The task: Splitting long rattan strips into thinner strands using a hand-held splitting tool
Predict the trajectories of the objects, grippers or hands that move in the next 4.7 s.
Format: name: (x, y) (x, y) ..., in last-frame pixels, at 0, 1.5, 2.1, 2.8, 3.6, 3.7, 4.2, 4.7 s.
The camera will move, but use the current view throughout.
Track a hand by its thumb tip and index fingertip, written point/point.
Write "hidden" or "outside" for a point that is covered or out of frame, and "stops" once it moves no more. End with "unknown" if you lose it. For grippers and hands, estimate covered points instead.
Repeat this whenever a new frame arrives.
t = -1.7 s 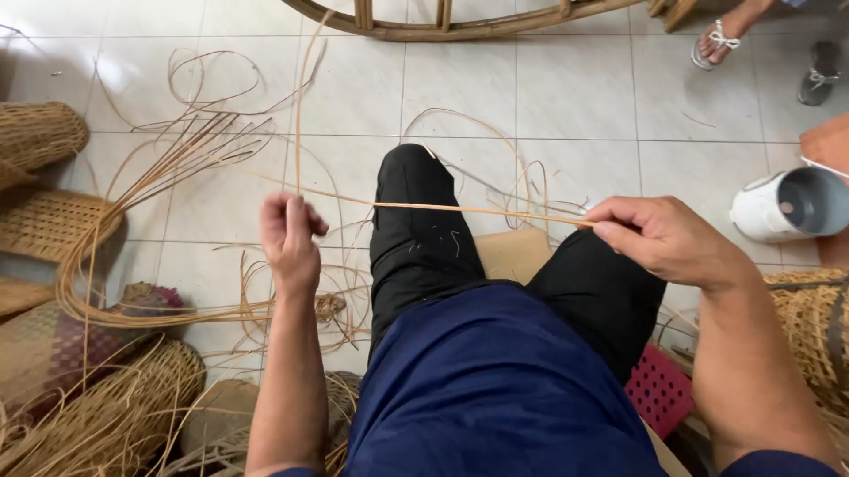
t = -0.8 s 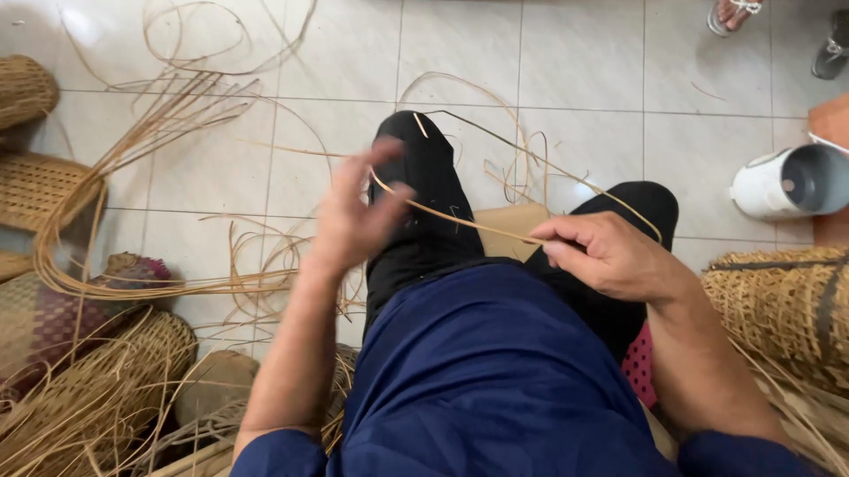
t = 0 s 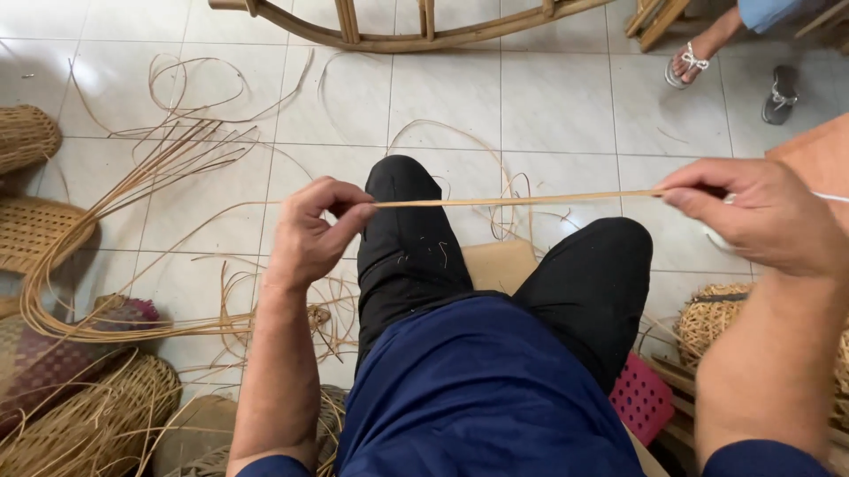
long thin rattan strip: (504, 201) (504, 245) (486, 234) (507, 249) (428, 206) (429, 206) (429, 208) (418, 214)
left hand: (373, 206)/(370, 207) (494, 234)/(489, 233) (473, 229)/(478, 230) (504, 255)/(506, 257) (506, 268)/(506, 269) (504, 269)/(505, 268) (504, 272)/(502, 273) (475, 278)/(474, 281)
right hand: (671, 196)/(657, 193) (526, 261)/(516, 267) (499, 249)/(492, 245) (511, 238)/(509, 232) (512, 261)/(501, 242) (515, 261)/(502, 244) (516, 256)/(500, 253) (506, 248)/(496, 263)

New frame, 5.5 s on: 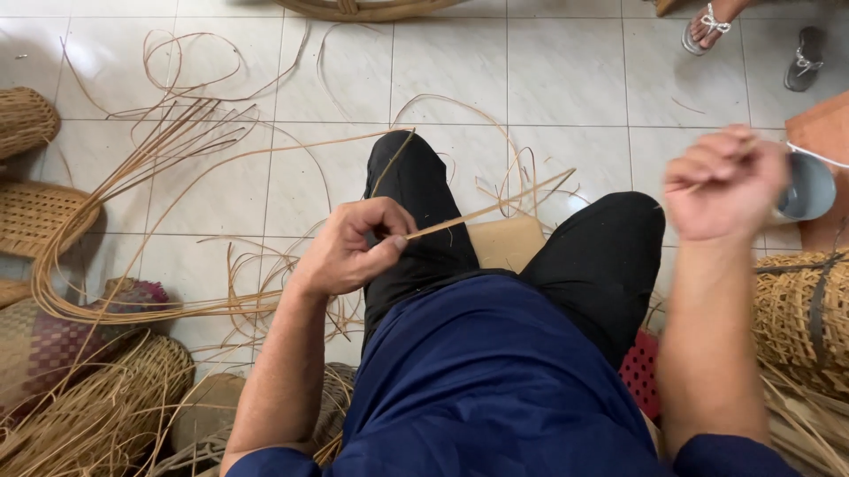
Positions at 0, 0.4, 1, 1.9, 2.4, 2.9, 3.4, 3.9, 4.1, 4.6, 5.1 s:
long thin rattan strip: (422, 232) (438, 158) (503, 145) (513, 145) (549, 204) (396, 161) (430, 154) (401, 161) (413, 150) (434, 152) (498, 176)
left hand: (397, 241)/(397, 247) (530, 226)/(529, 220) (523, 215)/(533, 207) (516, 225)/(505, 218) (541, 185)/(539, 194) (498, 162)/(492, 181) (554, 190)/(554, 190) (518, 157)/(519, 174) (521, 194)/(517, 185) (539, 208)/(540, 214) (338, 202)/(341, 186)
right hand: (752, 135)/(750, 140) (550, 227)/(528, 206) (543, 223)/(529, 232) (523, 231)/(508, 236) (556, 211)/(540, 213) (561, 214)/(545, 197) (573, 221)/(533, 206) (547, 231)/(513, 193) (554, 235)/(514, 199) (557, 239)/(531, 237) (577, 250)/(541, 237)

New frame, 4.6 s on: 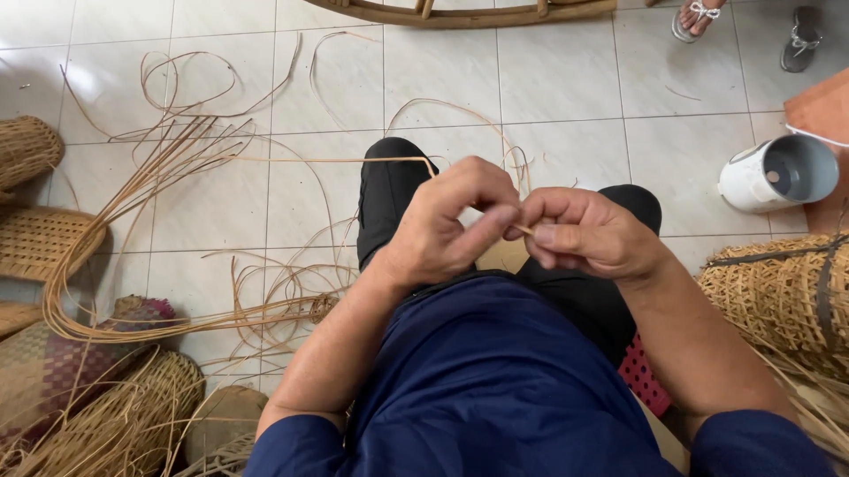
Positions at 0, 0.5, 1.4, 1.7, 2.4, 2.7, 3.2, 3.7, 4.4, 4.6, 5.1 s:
long thin rattan strip: (414, 159) (481, 178) (410, 165) (420, 184) (423, 186) (421, 186) (425, 169) (419, 172) (414, 169) (413, 173) (424, 169)
left hand: (519, 208)/(521, 214) (331, 211)/(333, 196) (520, 215)/(514, 220) (522, 236)/(518, 234) (522, 248)/(519, 245) (529, 225)/(530, 206) (520, 232)/(528, 226) (512, 233)/(514, 233) (521, 241)/(521, 241) (518, 248)/(516, 246) (490, 246)/(479, 257)
right hand: (542, 238)/(517, 237) (563, 247)/(527, 236) (560, 226)/(545, 238) (544, 263)/(534, 256) (523, 264)/(527, 250) (532, 228)/(533, 218) (534, 224)/(530, 221) (528, 230)/(524, 224) (522, 235)/(510, 222) (524, 234)/(513, 233) (522, 223)/(523, 231)

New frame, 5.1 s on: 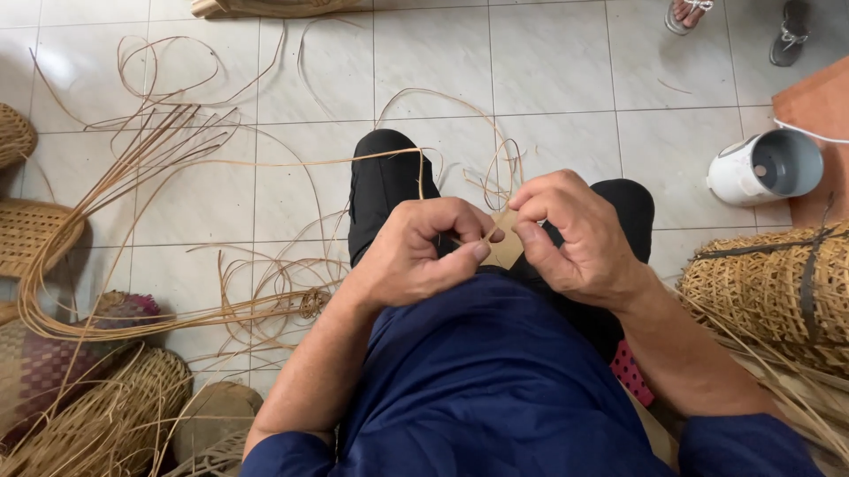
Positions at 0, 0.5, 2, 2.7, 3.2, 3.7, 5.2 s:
long thin rattan strip: (421, 166) (412, 171) (502, 143) (510, 144) (470, 136) (429, 214) (443, 222)
left hand: (490, 247)/(477, 257) (501, 258)/(495, 254) (522, 249)/(511, 217) (505, 224)/(508, 240) (500, 215)/(510, 213) (583, 177)/(586, 189) (567, 213)/(549, 215)
right hand: (522, 223)/(522, 230) (498, 242)/(511, 240) (524, 234)/(512, 238) (515, 234)/(510, 241) (533, 230)/(528, 241) (607, 196)/(579, 212) (575, 223)/(558, 223)

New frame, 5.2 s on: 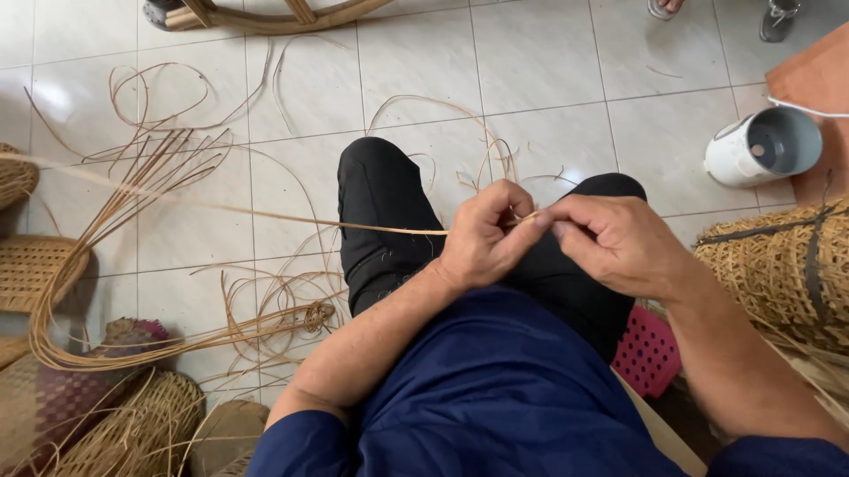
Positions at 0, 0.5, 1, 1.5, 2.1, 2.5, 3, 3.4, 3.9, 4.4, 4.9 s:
long thin rattan strip: (424, 232) (402, 230) (500, 247) (497, 237) (498, 227) (493, 239) (499, 233) (494, 241) (498, 240) (491, 239) (486, 241)
left hand: (546, 215)/(529, 217) (501, 218)/(495, 234) (484, 231)/(478, 254) (445, 229)/(422, 250) (505, 216)/(494, 238) (469, 218)/(472, 245) (442, 211)/(450, 240) (513, 247)/(477, 239) (452, 219)/(457, 249) (480, 236)/(468, 243) (476, 222)/(477, 249)
right hand: (556, 224)/(539, 224) (546, 230)/(526, 234) (546, 242)/(533, 254) (567, 233)/(549, 238) (503, 237)/(512, 237) (504, 241)/(502, 240) (529, 230)/(528, 232) (506, 243)/(512, 244) (525, 236)/(525, 244) (501, 247)/(506, 241) (494, 242)/(511, 246)

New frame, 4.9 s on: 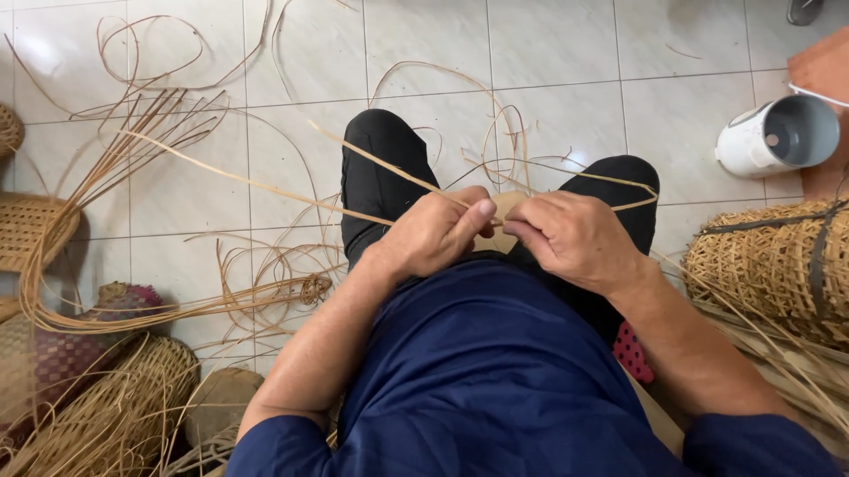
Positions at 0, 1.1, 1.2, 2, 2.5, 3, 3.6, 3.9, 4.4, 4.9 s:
long thin rattan strip: (499, 223) (494, 227) (495, 225) (496, 228) (496, 232) (487, 220) (496, 209) (502, 201) (492, 216) (499, 203)
left hand: (491, 202)/(489, 230) (461, 195)/(468, 215) (451, 193)/(464, 214) (493, 216)/(486, 229) (478, 216)/(471, 230) (468, 202)/(457, 214) (479, 195)/(473, 212) (430, 178)/(440, 204) (504, 234)/(469, 208) (463, 186)/(467, 200)
right hand: (507, 224)/(523, 229) (517, 225)/(522, 229) (520, 224)/(524, 229) (506, 229)/(506, 239) (512, 230)/(503, 234) (500, 240)/(504, 225) (508, 209)/(514, 217) (559, 206)/(556, 204) (509, 220)/(509, 219) (529, 204)/(520, 204)

